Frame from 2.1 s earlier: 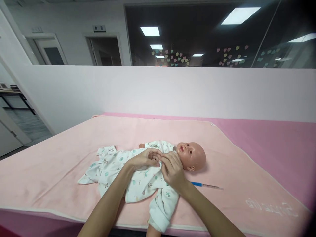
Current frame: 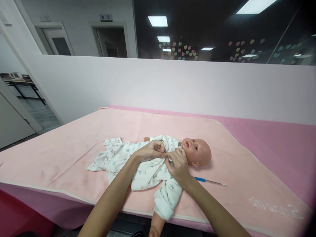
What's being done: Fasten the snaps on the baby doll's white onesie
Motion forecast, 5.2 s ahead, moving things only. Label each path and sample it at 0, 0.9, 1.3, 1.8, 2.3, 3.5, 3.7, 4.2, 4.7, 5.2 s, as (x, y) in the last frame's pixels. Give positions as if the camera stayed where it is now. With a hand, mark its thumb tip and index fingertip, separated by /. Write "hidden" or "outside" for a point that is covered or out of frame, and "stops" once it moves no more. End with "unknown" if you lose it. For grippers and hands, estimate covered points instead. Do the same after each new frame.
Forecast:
left hand: (165, 158)/(163, 153) (150, 161)/(156, 154) (149, 164)/(155, 153) (156, 158)/(157, 154) (156, 160)/(160, 155) (156, 158)/(163, 152) (159, 153)/(163, 150) (168, 157)/(171, 154) (169, 158)/(173, 156) (157, 134)/(162, 141)
right hand: (168, 157)/(165, 157) (173, 156)/(169, 156) (172, 158)/(168, 158) (172, 155)/(168, 152) (158, 164)/(152, 162) (160, 163)/(157, 161) (160, 163)/(160, 159) (164, 163)/(162, 159) (165, 161)/(164, 158) (161, 160)/(159, 159)

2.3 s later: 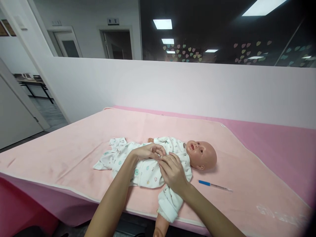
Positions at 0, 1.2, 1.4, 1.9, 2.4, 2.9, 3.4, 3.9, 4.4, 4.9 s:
left hand: (161, 160)/(165, 156) (161, 159)/(167, 153) (164, 154)/(168, 151) (173, 159)/(176, 156) (174, 159)/(177, 157) (161, 135)/(167, 142) (161, 141)/(164, 137) (161, 142)/(166, 136) (160, 143)/(166, 135) (161, 140)/(166, 135)
right hand: (162, 165)/(157, 162) (164, 164)/(162, 162) (165, 164)/(165, 160) (169, 164)/(167, 161) (170, 163)/(169, 159) (166, 161)/(163, 160) (170, 165)/(161, 160) (202, 171)/(197, 167) (233, 202)/(233, 190) (228, 199)/(227, 196)

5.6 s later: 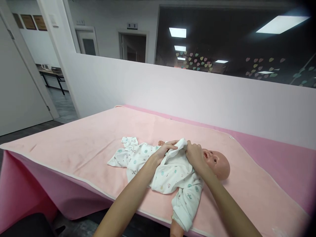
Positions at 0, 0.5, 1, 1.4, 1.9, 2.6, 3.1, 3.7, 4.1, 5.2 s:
left hand: (178, 148)/(183, 141) (181, 150)/(187, 145) (174, 143)/(174, 138) (180, 145)/(175, 145) (180, 146)/(173, 148) stops
right hand: (189, 149)/(189, 147) (197, 154)/(193, 154) (197, 165)/(197, 167) (198, 165)/(197, 168) (226, 155)/(222, 151) (222, 153)/(209, 154) (233, 156)/(229, 153) (223, 152)/(217, 151) (222, 152)/(217, 152) (222, 152)/(215, 152)

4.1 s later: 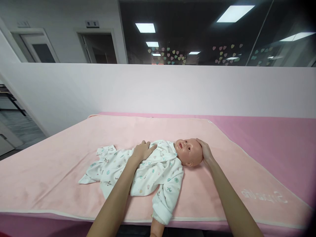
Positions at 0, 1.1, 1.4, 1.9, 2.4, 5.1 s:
left hand: (156, 145)/(151, 147) (156, 145)/(151, 147) (156, 145)/(151, 147) (156, 145)/(151, 147) (156, 145)/(151, 147) (150, 137)/(155, 141)
right hand: (196, 139)/(192, 140) (196, 139)/(191, 141) (199, 141)/(197, 140) (199, 138)/(196, 140) (196, 140)/(192, 143) (162, 144)/(163, 142)

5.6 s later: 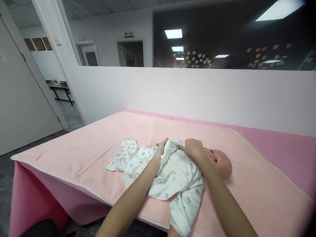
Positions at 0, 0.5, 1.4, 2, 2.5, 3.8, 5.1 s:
clear pen with blue cap: hidden (188, 146) (209, 101) (238, 183) (238, 205) stops
right hand: (183, 148)/(185, 147) (193, 142)/(192, 141) (224, 111)/(221, 105) (261, 201)/(255, 191) (256, 221)/(250, 215) (194, 163)/(192, 157) (194, 164)/(190, 156)

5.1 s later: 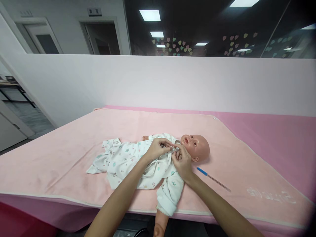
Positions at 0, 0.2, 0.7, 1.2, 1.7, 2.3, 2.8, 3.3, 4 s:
left hand: (172, 149)/(174, 146) (172, 148)/(174, 146) (172, 146)/(173, 145) (172, 147)/(173, 145) (173, 147)/(174, 145) (174, 149)/(176, 144) (171, 158)/(177, 144) (164, 158)/(172, 145) (166, 157)/(170, 155)
right hand: (176, 152)/(173, 146) (177, 152)/(173, 147) (177, 151)/(174, 147) (177, 151)/(174, 148) (178, 151)/(173, 148) (175, 151)/(173, 146) (177, 150)/(175, 146) (180, 150)/(176, 146) (170, 154)/(166, 149)

